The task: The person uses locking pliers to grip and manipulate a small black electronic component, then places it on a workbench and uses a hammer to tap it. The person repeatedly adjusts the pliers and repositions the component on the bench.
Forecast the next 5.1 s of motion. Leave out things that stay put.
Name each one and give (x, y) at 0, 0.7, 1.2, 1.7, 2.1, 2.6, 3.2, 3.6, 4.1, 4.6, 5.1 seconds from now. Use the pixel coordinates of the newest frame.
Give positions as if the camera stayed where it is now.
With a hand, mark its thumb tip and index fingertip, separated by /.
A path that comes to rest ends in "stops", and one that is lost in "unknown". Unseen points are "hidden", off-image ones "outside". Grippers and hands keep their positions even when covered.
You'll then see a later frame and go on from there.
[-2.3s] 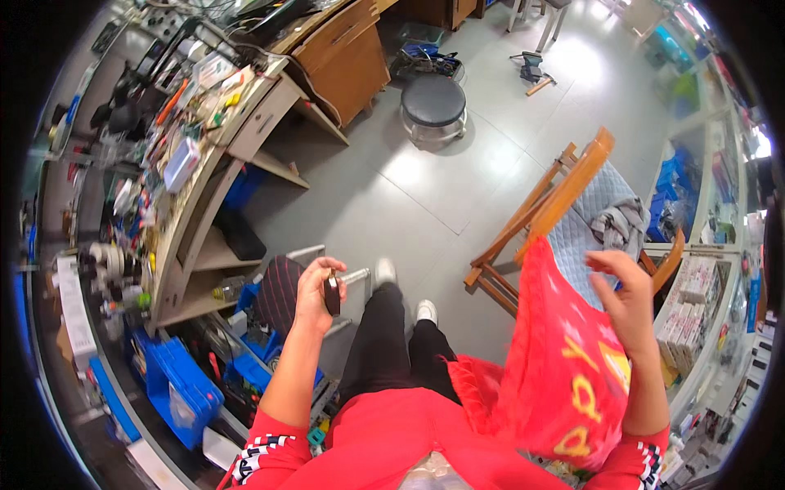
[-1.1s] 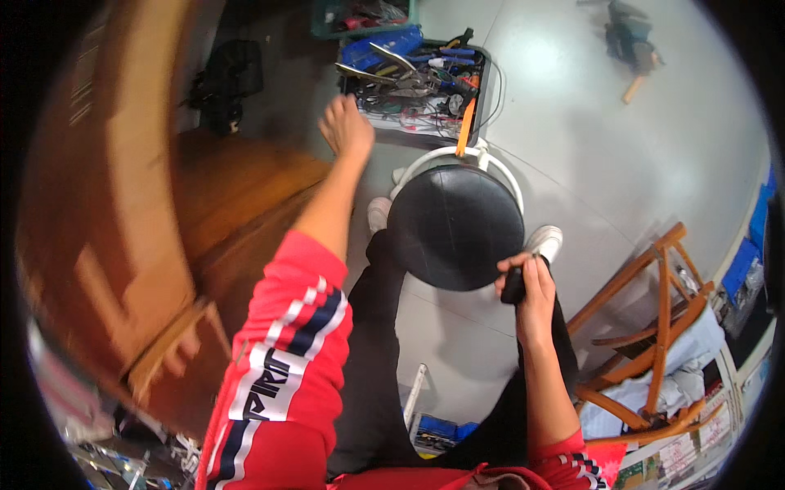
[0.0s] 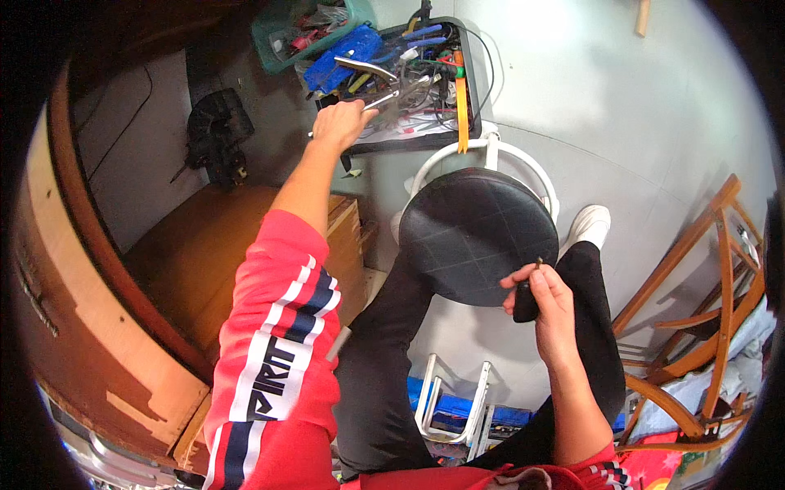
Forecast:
black flip car key: (526, 300) (537, 283) (514, 285) (568, 326) hidden hidden hidden hidden hidden hidden hidden
silver spring-loaded locking pliers: (395, 78) (406, 99) (370, 94) (406, 74) hidden hidden hidden hidden hidden hidden hidden
metal tool with curved silver handle: (378, 102) (370, 139) (370, 139) (370, 139) (370, 139) (370, 139) hidden hidden hidden hidden hidden
left hand: (376, 111)/(356, 116) (378, 93)/(370, 81) (340, 105)/(321, 116) (365, 151)/(361, 167) unknown
right hand: (536, 269)/(515, 280) (552, 253)/(532, 264) (524, 250)/(504, 260) (602, 290)/(574, 288) unknown

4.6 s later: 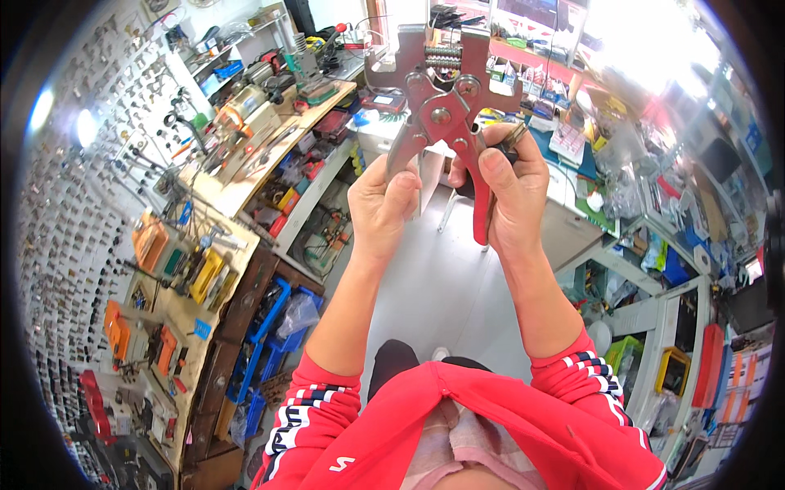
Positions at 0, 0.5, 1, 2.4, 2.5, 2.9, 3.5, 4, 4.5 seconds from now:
black flip car key: (472, 178) (465, 27) (497, 34) (439, 78) (444, 79) (446, 86) (449, 107) (458, 93) (445, 89)
silver spring-loaded locking pliers: (442, 115) outside (471, 7) (506, 69) (496, 64) (479, 67) (480, 91) (488, 79) (491, 88)
left hand: (407, 169)/(416, 177) (436, 22)/(443, 37) (448, 25)/(452, 39) (444, 70)/(447, 75) (445, 67)/(454, 77) (451, 77)/(456, 83) (454, 92)/(455, 103) (459, 77)/(475, 97) (452, 70)/(458, 88)
right hand: (484, 151)/(478, 137) (475, 12)/(475, 14) (499, 19)/(490, 22) (511, 56)/(496, 79) (507, 56)/(485, 69) (487, 61)/(465, 81) (483, 92)/(464, 97) (499, 78)/(469, 86) (496, 77)/(478, 105)

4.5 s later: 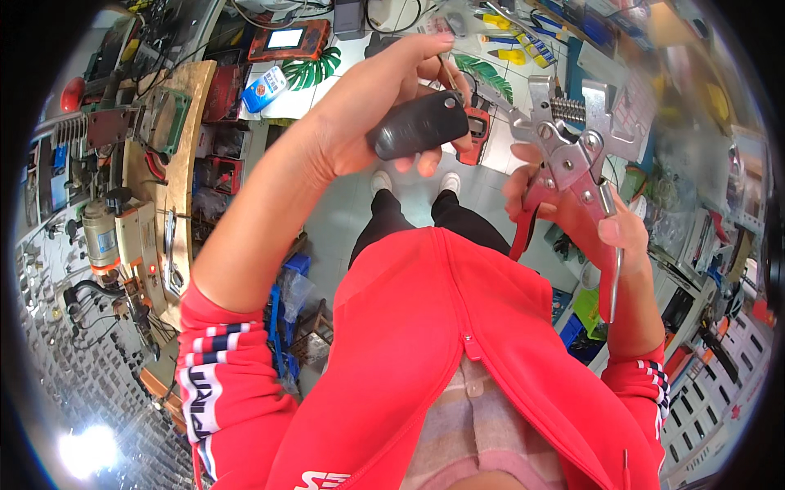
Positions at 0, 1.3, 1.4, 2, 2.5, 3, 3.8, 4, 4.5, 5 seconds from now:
black flip car key: (420, 125) (383, 140) (397, 147) (426, 199) (421, 196) (416, 194) (432, 182) (438, 181) (438, 182) (395, 90)
silver spring-loaded locking pliers: (569, 165) (551, 170) (559, 183) (541, 206) (546, 186) (558, 198) (552, 189) (549, 190) (541, 189) (540, 147)
left hand: (440, 34)/(461, 102) (411, 204)/(351, 126) (403, 193)/(399, 114) (480, 223)/(503, 142) (446, 203)/(470, 122) (423, 205)/(448, 121) (450, 178)/(476, 97) (473, 176)/(497, 97) (475, 165)/(498, 82) (429, 67)/outside
right hand: (607, 230)/(513, 148) (593, 275)/(491, 185) (602, 285)/(493, 185) (612, 294)/(504, 236) (618, 275)/(509, 219) (615, 286)/(533, 223) (613, 283)/(503, 188) (613, 284)/(496, 199) (608, 285)/(496, 202) (617, 224)/(451, 167)

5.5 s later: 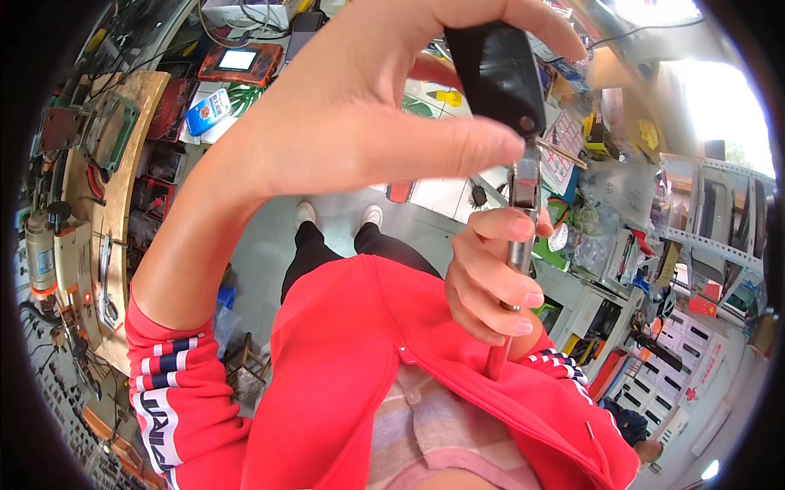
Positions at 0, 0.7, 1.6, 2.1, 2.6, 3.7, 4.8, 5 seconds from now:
black flip car key: (498, 76) (501, 125) (508, 139) (487, 132) (399, 99) (484, 84) (376, 123) (377, 118)
silver spring-loaded locking pliers: (522, 214) (523, 239) (533, 256) (528, 229) (439, 205) (457, 151) (417, 201) (420, 197)
left hand: (537, 72)/outside (529, 175)/(566, 9) (516, 222)/outside (483, 232)/outside (407, 225)/(371, 98) (444, 279)/(412, 188) (348, 103)/(378, 84) (344, 105)/(373, 81)
right hand: (557, 235)/(537, 225) (545, 229)/(544, 268) (559, 243)/(555, 300) (574, 247)/(523, 297) (459, 280)/(397, 220) (441, 178)/(433, 149) (432, 312)/(390, 253) (432, 309)/(391, 247)

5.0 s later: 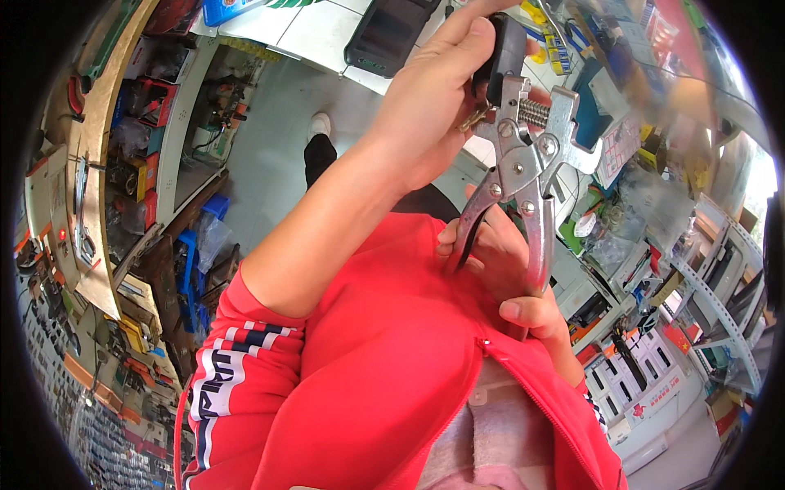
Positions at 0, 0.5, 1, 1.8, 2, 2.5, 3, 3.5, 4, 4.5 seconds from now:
black flip car key: (503, 55) (492, 45) (506, 60) (507, 59) (500, 53) (475, 39) (457, 28) (453, 29) (447, 28) (501, 18)
silver spring-loaded locking pliers: (520, 169) (527, 174) (536, 190) (543, 210) (537, 206) (525, 196) (526, 187) (526, 188) (521, 188) (579, 189)
left hand: (479, 22)/(502, 7) (495, 95)/(520, 2) outside/(551, 19) (320, 5)/outside (344, 4)/outside outside outside outside (307, 0)/outside (507, 133)/outside
right hand: (508, 312)/(458, 212) (518, 334)/(452, 213) (509, 357)/(463, 198) (505, 367)/(464, 234) (502, 367)/(467, 228) (490, 355)/(465, 234) (489, 361)/(457, 216) (487, 353)/(445, 217) (481, 347)/(450, 202) (611, 294)/(506, 209)

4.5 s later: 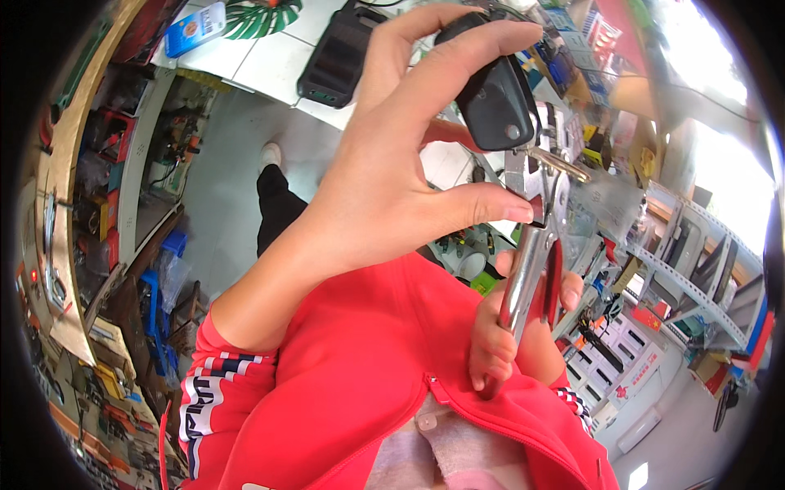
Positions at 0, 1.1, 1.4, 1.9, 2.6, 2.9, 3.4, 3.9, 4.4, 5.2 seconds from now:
black flip car key: (491, 88) (461, 80) (452, 52) (234, 153) (145, 136) (105, 144) hidden hidden hidden hidden
silver spring-loaded locking pliers: (543, 220) (490, 175) (526, 182) (470, 93) hidden hidden hidden hidden hidden hidden
left hand: (501, 208)/(495, 48) (486, 116)/(477, 88) (485, 70)/(468, 57) (209, 147)/(225, 111) (140, 155)/(158, 104) (128, 164)/(148, 141) unknown
right hand: (578, 303)/(484, 250) (515, 292)/(436, 205) (550, 274)/(488, 193) (472, 127)/(483, 98) (230, 110)/(203, 80) (94, 158)/(79, 157) unknown

